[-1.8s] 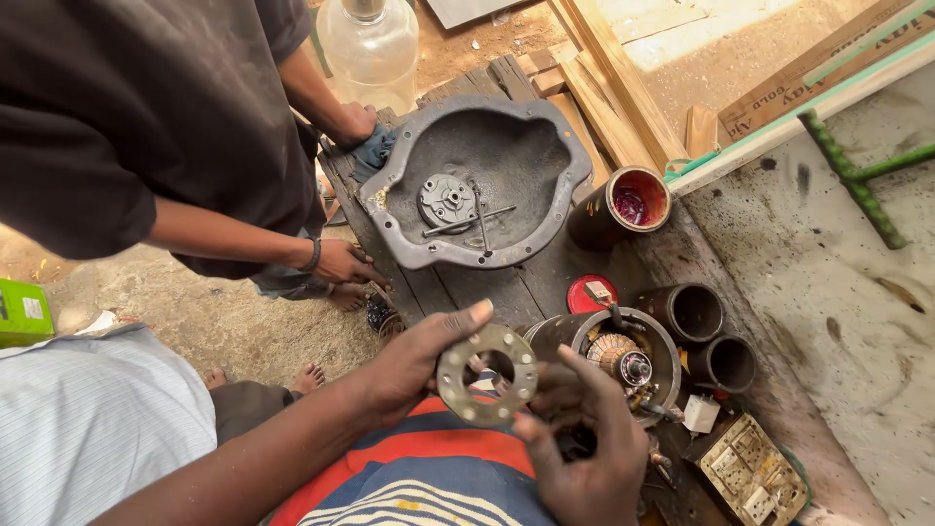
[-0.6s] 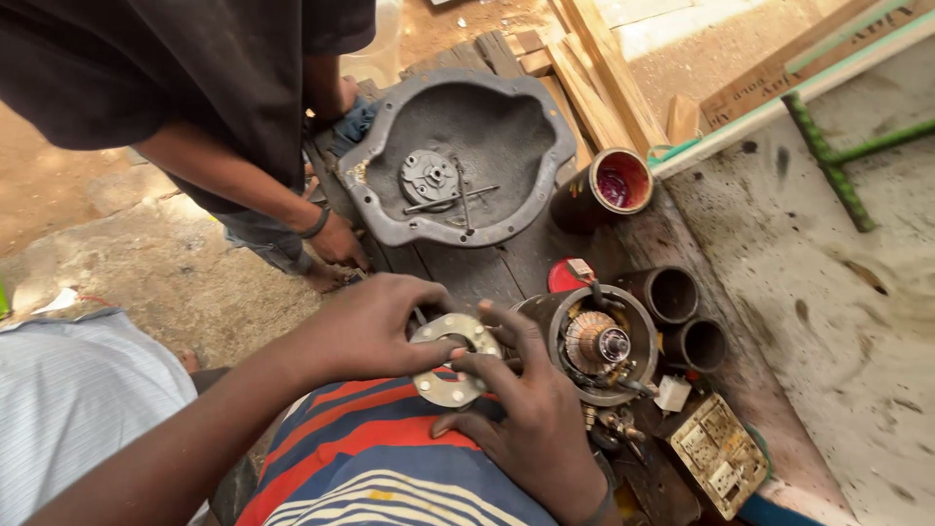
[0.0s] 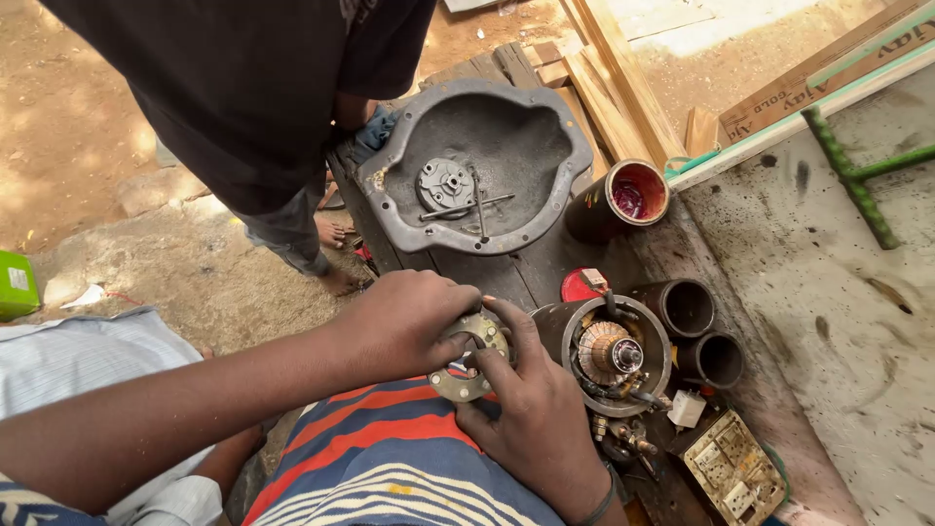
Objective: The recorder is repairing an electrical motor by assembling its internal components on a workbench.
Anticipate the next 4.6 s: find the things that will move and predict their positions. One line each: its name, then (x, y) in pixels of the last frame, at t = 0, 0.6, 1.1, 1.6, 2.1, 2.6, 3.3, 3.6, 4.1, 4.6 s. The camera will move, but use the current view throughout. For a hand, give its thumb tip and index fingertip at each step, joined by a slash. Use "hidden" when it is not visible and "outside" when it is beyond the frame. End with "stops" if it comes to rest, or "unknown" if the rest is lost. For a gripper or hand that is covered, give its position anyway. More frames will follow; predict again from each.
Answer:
round metal brush holder ring: (469, 358) (470, 362) (477, 358) (478, 365) (645, 335) (625, 334) (615, 331) (610, 325) (613, 321) (600, 283)
cylindrical starter motor body: (608, 354) (608, 354) (608, 354) (608, 354) (608, 354) (608, 354) (608, 354) (608, 354) (608, 354) (597, 294)
left hand: (467, 347)/(465, 319) (470, 355)/(466, 322) (470, 353)/(476, 323) (472, 353)/(487, 324) (628, 312)/(647, 280) (620, 317)/(631, 293) (617, 320)/(628, 293) (614, 306)/(622, 287) (582, 288)/(596, 245) (622, 186)/(644, 226)
right hand: (460, 404)/(476, 352) (456, 404)/(476, 355) (456, 409)/(484, 353) (457, 401)/(481, 362) (582, 367)/(630, 344) (574, 367)/(610, 344) (577, 368)/(611, 342) (580, 370)/(604, 350) (674, 405)/(672, 360) (569, 399)/(630, 344)

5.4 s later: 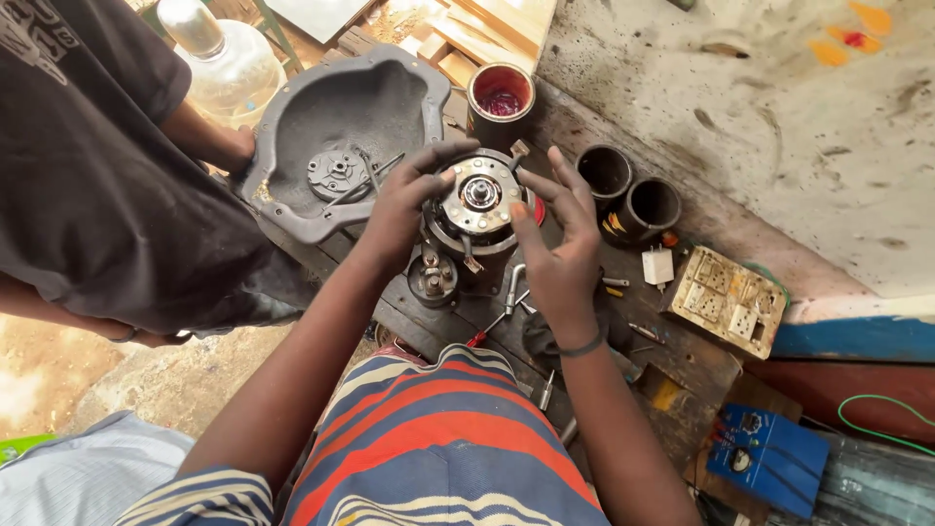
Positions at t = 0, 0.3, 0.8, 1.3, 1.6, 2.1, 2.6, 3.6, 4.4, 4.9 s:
round metal brush holder ring: (481, 194) (477, 196) (470, 215) (508, 221) (527, 236) (525, 236) (521, 237) (530, 236) (532, 230) (538, 229)
cylindrical starter motor body: (476, 213) (472, 212) (467, 227) (502, 237) (520, 246) stops
left hand: (448, 180)/(473, 144) (445, 184)/(470, 156) (434, 199)/(455, 172) (475, 181)/(501, 167) (506, 204)/(529, 187) (500, 282)/(532, 185) (495, 280)/(529, 183) (512, 277)/(527, 186) (509, 272)/(528, 187) (513, 265)/(528, 185)
right hand: (519, 207)/(522, 179) (506, 216)/(516, 180) (527, 199)/(527, 147) (570, 235)/(572, 182) (535, 275)/(608, 214) (515, 281)/(551, 204) (510, 280)/(549, 202) (531, 277)/(548, 206) (535, 267)/(556, 195) (564, 234)/(560, 191)

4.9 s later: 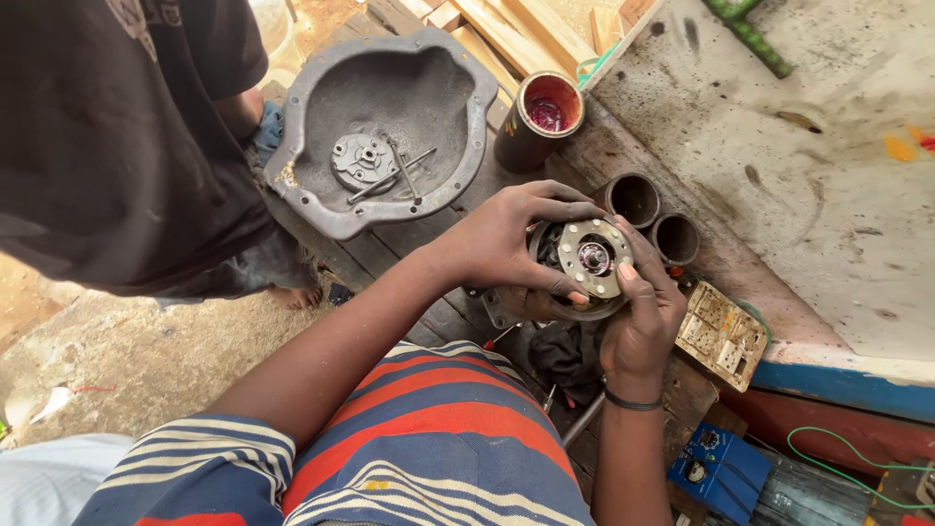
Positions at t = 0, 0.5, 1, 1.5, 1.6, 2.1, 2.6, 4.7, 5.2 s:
round metal brush holder ring: (595, 259) (597, 254) (599, 251) (603, 251) (602, 252) (603, 244) (601, 254) (606, 285) (605, 286)
cylindrical starter motor body: (574, 275) (578, 270) (590, 267) (594, 266) (594, 265) (596, 257) (590, 272) (588, 307) (586, 308)
left hand: (572, 294)/(596, 215) (572, 283)/(599, 203) (572, 289)/(617, 213) (579, 289)/(614, 226) (579, 289)/(615, 229) (590, 268)/(622, 239) (600, 254)/(615, 241) (601, 322)/(624, 275) (609, 288)/(632, 271)
right hand: (625, 269)/(622, 224) (654, 281)/(657, 227) (517, 380)/(510, 385) (516, 371)/(518, 368) (526, 373)/(529, 367) (606, 402)/(604, 398) (631, 360)/(641, 364) unknown

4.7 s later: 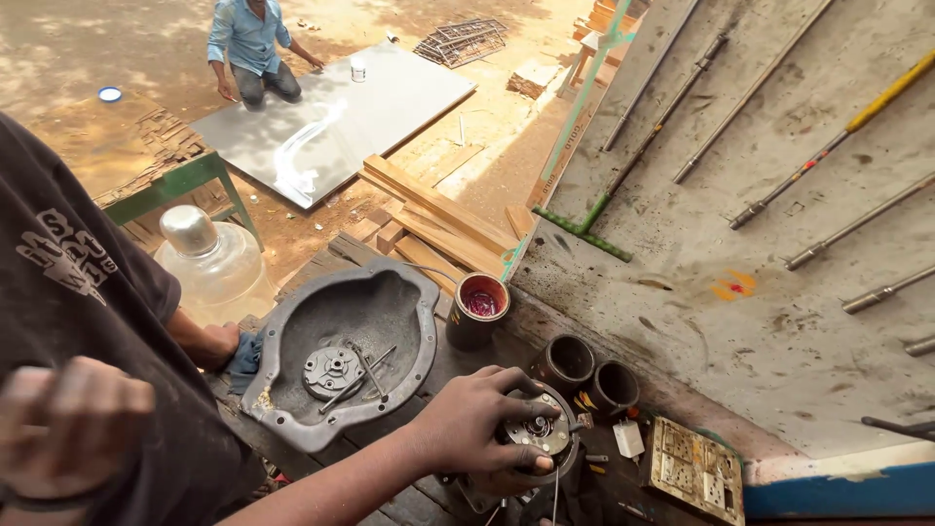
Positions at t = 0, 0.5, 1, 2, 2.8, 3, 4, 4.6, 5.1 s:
left hand: (540, 462)/(551, 414) (539, 429)/(556, 409) (541, 417)/(557, 397) (540, 421)/(552, 398) (536, 418)/(551, 399) (535, 417)/(550, 401) (543, 413)/(557, 398) stops

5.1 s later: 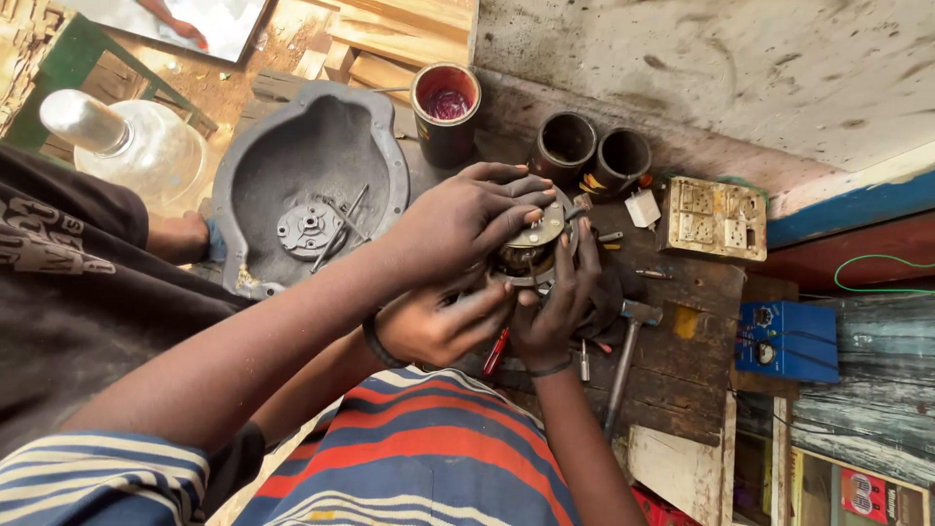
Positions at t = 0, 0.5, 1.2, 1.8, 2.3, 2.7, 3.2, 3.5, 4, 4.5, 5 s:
round metal brush holder ring: (533, 222) (527, 226) (523, 231) (523, 230) (519, 228) (521, 230) (523, 231) (525, 231) (522, 233) stops
right hand: (521, 293)/(562, 238) (521, 300)/(543, 249) (508, 279)/(534, 257) (514, 298)/(525, 264) (509, 291)/(521, 263) (508, 288)/(523, 265) (513, 285)/(527, 260) (506, 282)/(528, 265) (510, 293)/(527, 268) (509, 288)/(523, 267) (504, 288)/(521, 269)

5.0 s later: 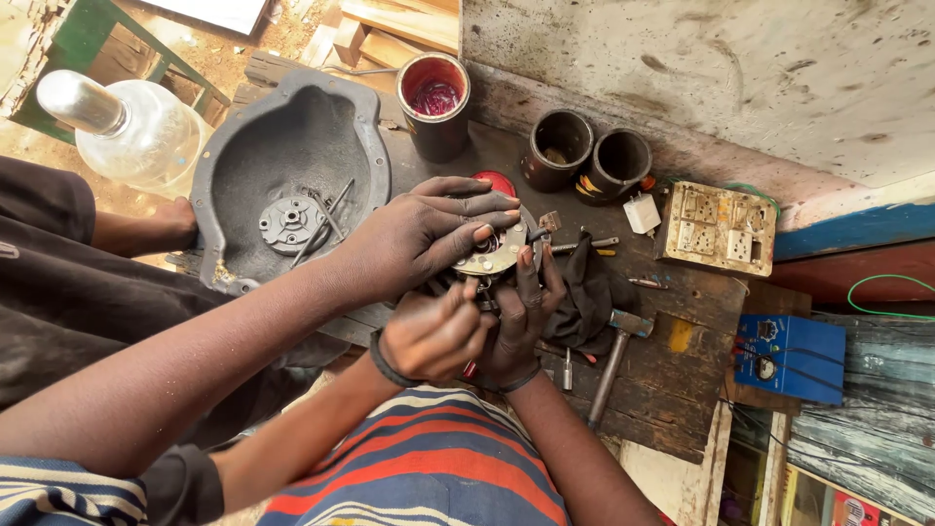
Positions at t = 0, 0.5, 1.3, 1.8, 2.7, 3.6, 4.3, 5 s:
left hand: (484, 236)/(512, 213) (486, 234)/(513, 211) (487, 236)/(518, 213) (486, 235)/(517, 213) (488, 231)/(518, 212) (483, 220)/(514, 206) stops
right hand: (478, 301)/(497, 282) (488, 311)/(497, 280) (485, 305)/(498, 278) (483, 303)/(493, 282) (482, 297)/(492, 283) (475, 293)/(495, 271) (473, 286)/(494, 264) (486, 279)/(511, 251)

